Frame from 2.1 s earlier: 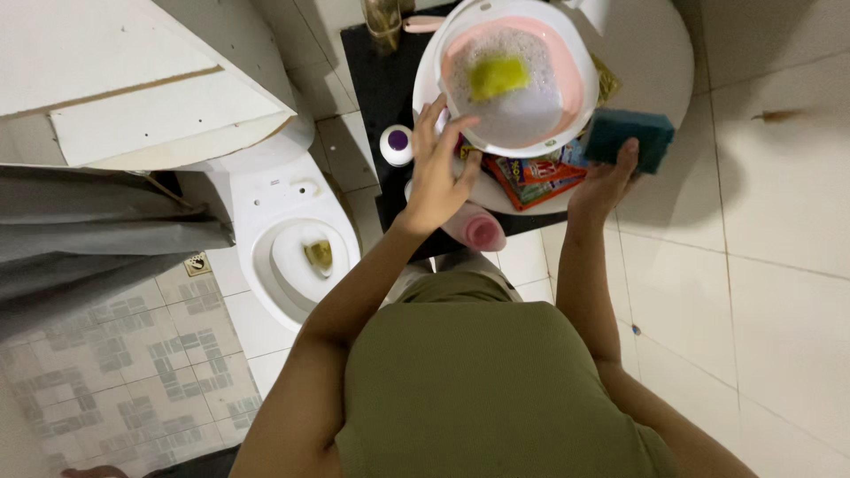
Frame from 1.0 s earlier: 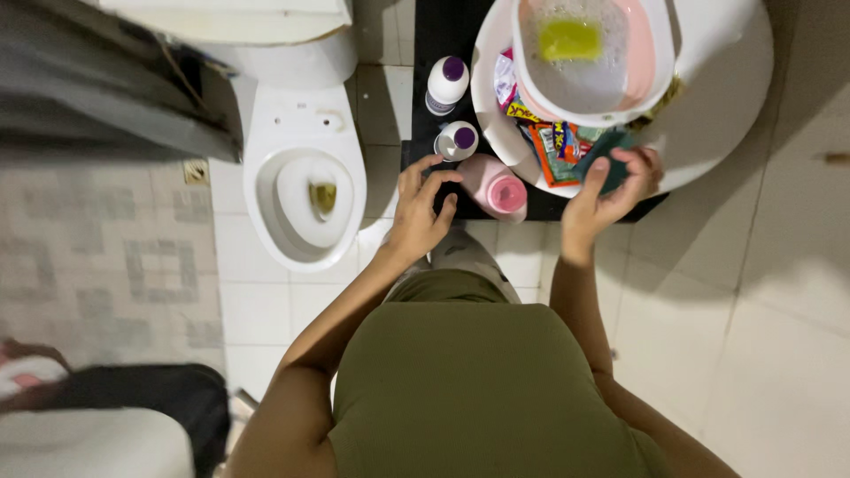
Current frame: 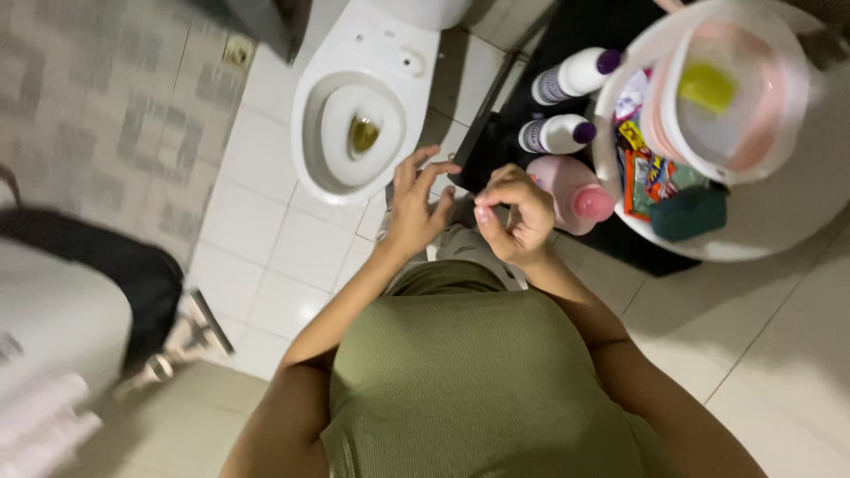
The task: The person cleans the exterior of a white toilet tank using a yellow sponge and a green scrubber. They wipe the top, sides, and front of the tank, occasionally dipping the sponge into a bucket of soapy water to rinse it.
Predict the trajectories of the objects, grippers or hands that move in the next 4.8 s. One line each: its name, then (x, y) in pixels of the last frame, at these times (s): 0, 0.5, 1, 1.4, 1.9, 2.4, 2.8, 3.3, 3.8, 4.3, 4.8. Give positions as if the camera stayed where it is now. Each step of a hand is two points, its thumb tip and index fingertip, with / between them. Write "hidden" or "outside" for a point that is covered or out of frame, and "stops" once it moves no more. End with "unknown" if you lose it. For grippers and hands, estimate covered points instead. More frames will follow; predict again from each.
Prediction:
yellow sponge with green scouring side: (707, 86) (688, 83) (671, 79) (658, 76) (709, 70) (714, 61) (657, 93) (706, 89) (720, 80) (736, 72) (760, 64)
left hand: (450, 190)/(454, 167) (519, 149)/(536, 127) (627, 146)/(653, 126) (635, 137)/(660, 116) (662, 126)/(689, 106) (672, 129)/(702, 110) (684, 131)/(713, 110) (710, 130)/(739, 111) (707, 129)/(740, 110) (687, 129)/(717, 107) (558, 114)/(575, 93)
right hand: (482, 203)/(489, 197) (637, 139)/(674, 112) unknown

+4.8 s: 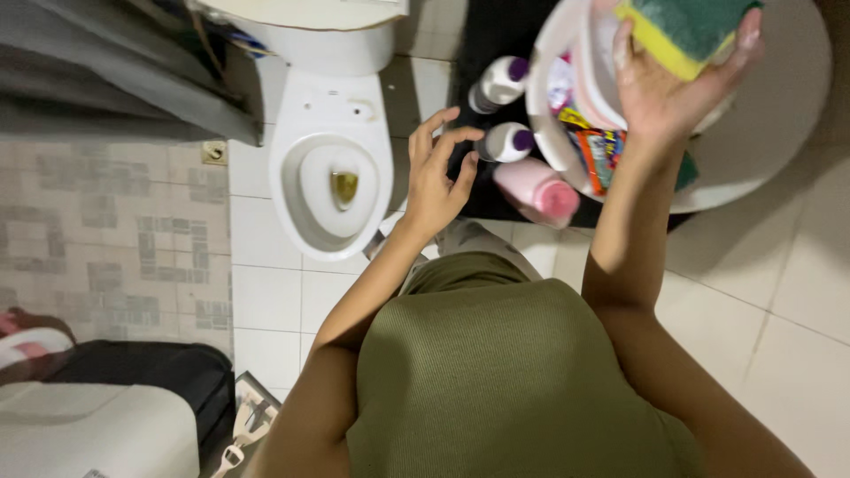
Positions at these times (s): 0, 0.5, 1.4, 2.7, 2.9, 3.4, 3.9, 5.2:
yellow sponge with green scouring side: (684, 29) (282, 105) (284, 9) outside outside outside outside outside
left hand: (472, 155)/(478, 133) (283, 151)/(275, 128) (256, 54)/(252, 42) outside outside outside outside outside
right hand: (747, 26)/outside (306, 112)/(300, 84) (289, 39)/outside outside outside outside outside outside

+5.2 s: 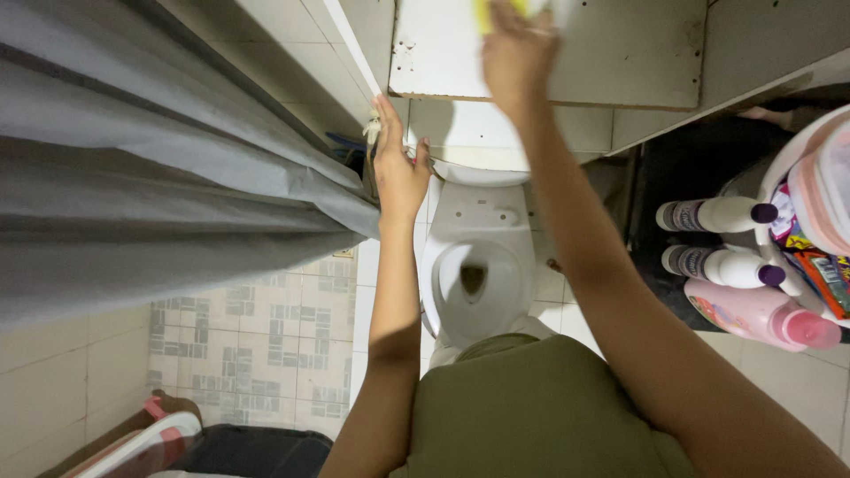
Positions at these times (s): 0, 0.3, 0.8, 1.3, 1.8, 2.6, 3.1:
yellow sponge with green scouring side: (497, 13) (624, 18) (434, 27) (418, 74) (511, 33) (433, 93) (664, 74)
right hand: (492, 34)/(496, 3) (612, 41)/outside (429, 49)/(431, 12) (427, 108)/(410, 86) (500, 54)/(500, 24) (435, 131)/(425, 101) (631, 103)/(650, 61)

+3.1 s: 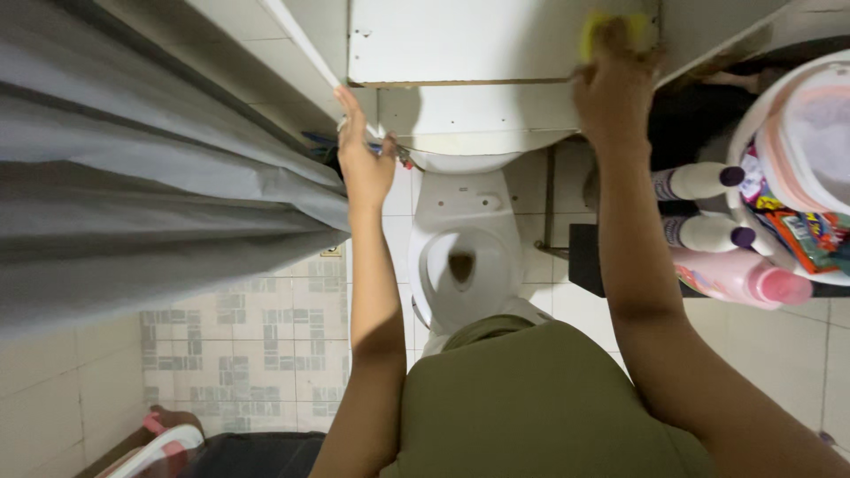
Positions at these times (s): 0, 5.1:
left hand: (390, 138)/(339, 85) (541, 174)/(519, 117)
right hand: (583, 68)/(598, 24) outside/(610, 1)

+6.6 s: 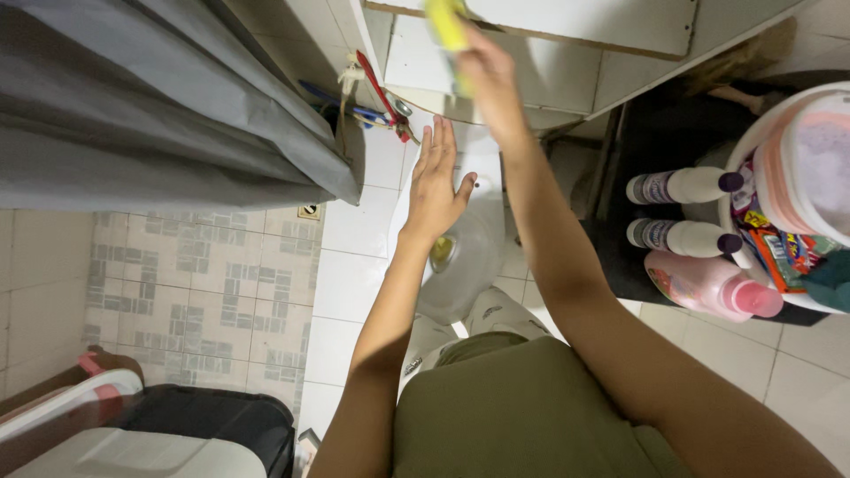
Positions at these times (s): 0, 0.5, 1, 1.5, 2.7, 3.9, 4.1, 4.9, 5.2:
yellow sponge with green scouring side: (449, 29) (553, 95) (417, 68) (530, 82) (416, 53) (424, 49) (481, 66) (577, 82) (577, 71)
left hand: (472, 178)/(444, 119) (467, 190)/(443, 137) (454, 188)/(427, 139) (476, 162)/(477, 107) (427, 75)/(421, 44) (424, 72)/(427, 45) (477, 89)/(484, 66) (589, 117)/(585, 75) (575, 102)/(580, 62)
right hand: (463, 58)/(453, 22) (526, 111)/(552, 88) (408, 101)/(409, 65) (513, 107)/(525, 76) (541, 187)/(541, 160) (537, 212)/(534, 190) (536, 215)/(531, 193) (561, 221)/(557, 203) (562, 221)/(557, 205)

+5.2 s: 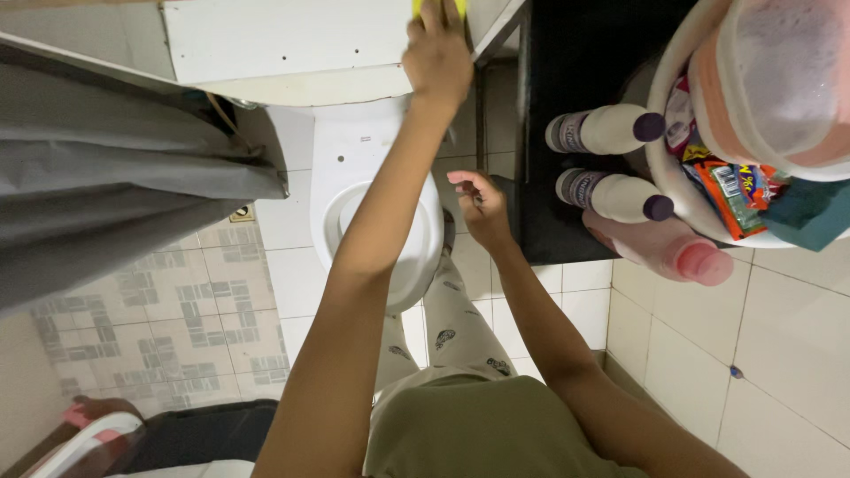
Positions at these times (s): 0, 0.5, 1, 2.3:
yellow sponge with green scouring side: (438, 8) (443, 6) (448, 4) (210, 23)
left hand: (449, 48)/outside (439, 33)/(430, 8) (452, 39)/outside (240, 34)/(213, 11)
right hand: (464, 194)/(452, 178) (483, 179)/(473, 163) (465, 185)/(455, 169) (376, 210)/(358, 200)

